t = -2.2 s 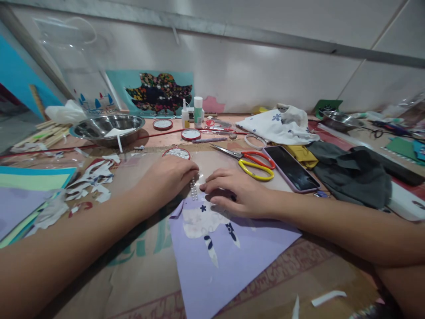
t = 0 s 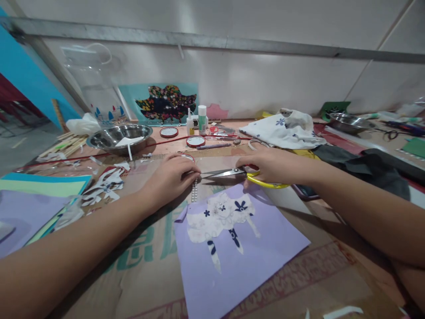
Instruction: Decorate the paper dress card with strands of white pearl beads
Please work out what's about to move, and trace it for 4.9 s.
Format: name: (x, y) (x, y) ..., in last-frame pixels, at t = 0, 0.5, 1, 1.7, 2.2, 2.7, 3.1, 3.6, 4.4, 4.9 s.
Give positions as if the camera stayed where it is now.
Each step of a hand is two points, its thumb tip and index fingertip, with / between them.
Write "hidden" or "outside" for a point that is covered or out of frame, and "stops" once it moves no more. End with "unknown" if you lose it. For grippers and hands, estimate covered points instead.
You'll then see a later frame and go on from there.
scissors with red and yellow handles: (242, 173) (242, 173) (240, 175) (239, 175) (238, 176) (241, 177) (246, 160) (240, 164) stops
left hand: (200, 173)/(199, 177) (200, 176)/(200, 179) (200, 174)/(200, 178) (199, 175)/(200, 178) (199, 175)/(200, 178) (198, 173)/(200, 177) (202, 174)/(202, 176) (212, 196)/(212, 194) (220, 206)/(216, 209) (218, 208)/(216, 210)
right hand: (246, 180)/(237, 173) (242, 184)/(240, 176) (240, 187)/(239, 178) (243, 185)/(238, 177) (240, 182)/(236, 177) (247, 182)/(241, 179) (244, 167)/(233, 153) (244, 167)/(235, 155) (222, 189)/(222, 192) (223, 190)/(222, 192)

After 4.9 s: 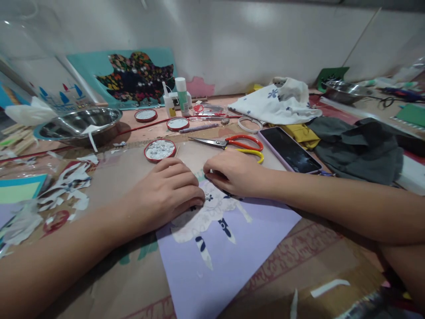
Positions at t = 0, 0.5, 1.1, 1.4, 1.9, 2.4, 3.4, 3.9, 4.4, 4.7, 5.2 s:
left hand: (203, 197)/(202, 199) (201, 197)/(204, 199) (201, 202)/(209, 203) (201, 201)/(204, 202) (201, 202)/(203, 203) (200, 205)/(206, 203) (200, 204)/(208, 201) (200, 202)/(205, 202) (182, 171)/(184, 163) (183, 168)/(184, 167) (180, 165)/(182, 165)
right hand: (209, 176)/(209, 178) (209, 176)/(209, 178) (209, 176)/(211, 179) (209, 176)/(210, 179) (209, 176)/(209, 178) (209, 176)/(209, 178) (210, 176)/(209, 178) (210, 176)/(210, 179) (210, 174)/(207, 177) (210, 174)/(208, 177) (203, 210)/(191, 194)

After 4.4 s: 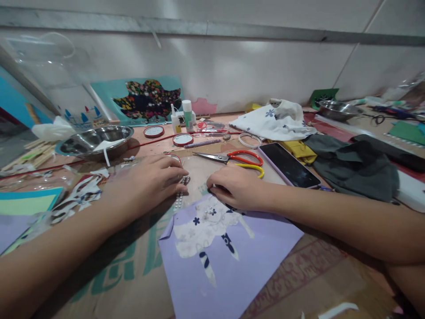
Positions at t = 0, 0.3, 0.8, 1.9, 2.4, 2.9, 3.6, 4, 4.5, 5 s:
scissors with red and yellow handles: (230, 159) (230, 159) (230, 159) (227, 157) (229, 160) (233, 160) (229, 170) (227, 171) (230, 169) (237, 151)
left hand: (186, 185)/(188, 178) (187, 183)/(188, 181) (185, 179)/(186, 180) stops
right hand: (213, 189)/(210, 191) (213, 189)/(211, 191) (206, 225)/(195, 208) (227, 164)/(218, 157) (238, 168)/(221, 155) (233, 174)/(223, 156) (241, 168)/(226, 165) (238, 168)/(229, 167) (238, 173)/(225, 166) (236, 158)/(226, 146)

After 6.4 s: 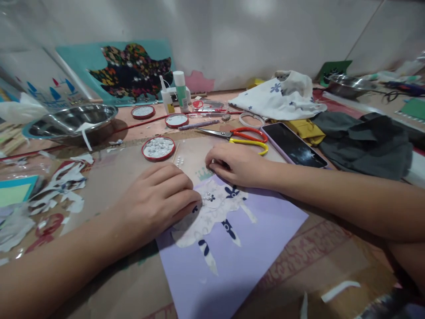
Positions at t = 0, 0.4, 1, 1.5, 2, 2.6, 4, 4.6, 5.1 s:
strip of white pearl beads: (179, 162) (179, 162) (179, 162) (179, 162) (179, 162) (179, 162) hidden (173, 180) (173, 179)
left hand: (197, 200)/(199, 200) (199, 203)/(203, 199) (201, 203)/(203, 203) (201, 202)/(202, 200) (202, 201)/(200, 201) (198, 210)/(203, 209) (195, 185)/(197, 187) (179, 171)/(182, 162) (181, 162)/(183, 164)

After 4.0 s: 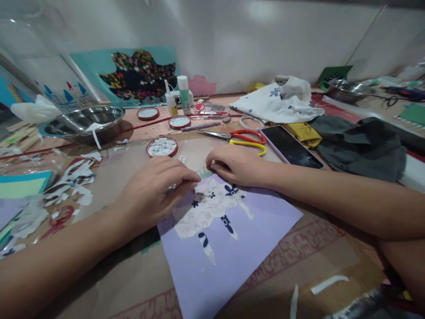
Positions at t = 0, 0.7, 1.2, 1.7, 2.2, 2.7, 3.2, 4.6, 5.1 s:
strip of white pearl beads: hidden (175, 177) (175, 177) (174, 178) (173, 179) (181, 175) (189, 172) (183, 173) (182, 172)
left hand: (195, 182)/(198, 184) (181, 169)/(184, 161) (183, 161)/(184, 163) unknown
right hand: (214, 165)/(209, 168) (214, 168)/(210, 169) (215, 167)/(210, 169) (216, 168)/(210, 169) (216, 167)/(210, 169) (206, 181)/(196, 177) (207, 179)/(200, 177) (241, 144)/(232, 136) (242, 139)/(230, 130)

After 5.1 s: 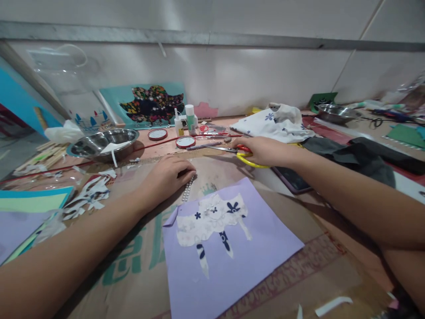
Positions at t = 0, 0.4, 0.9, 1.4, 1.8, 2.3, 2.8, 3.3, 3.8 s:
scissors with red and yellow handles: (239, 153) (238, 163) (239, 164) (235, 167) (233, 168) (234, 167) (233, 169) (237, 155) (232, 158)
strip of white pearl beads: (187, 189) (185, 189) (184, 189) (183, 190) (182, 190) (182, 191) (181, 191) stops
left hand: (195, 172)/(195, 175) (194, 171)/(194, 174) (194, 172)/(193, 175) (194, 172)/(193, 175) (194, 172)/(193, 175) (193, 172)/(193, 175) (193, 171)/(192, 174) (188, 165)/(189, 167) (194, 173)/(193, 175)
right hand: (242, 158)/(231, 150) (244, 168)/(232, 161) (244, 168)/(232, 161) (244, 169)/(229, 164) (243, 169)/(228, 164) (243, 169)/(229, 165) (238, 180)/(229, 168) (238, 164)/(227, 153) (225, 164)/(222, 165)

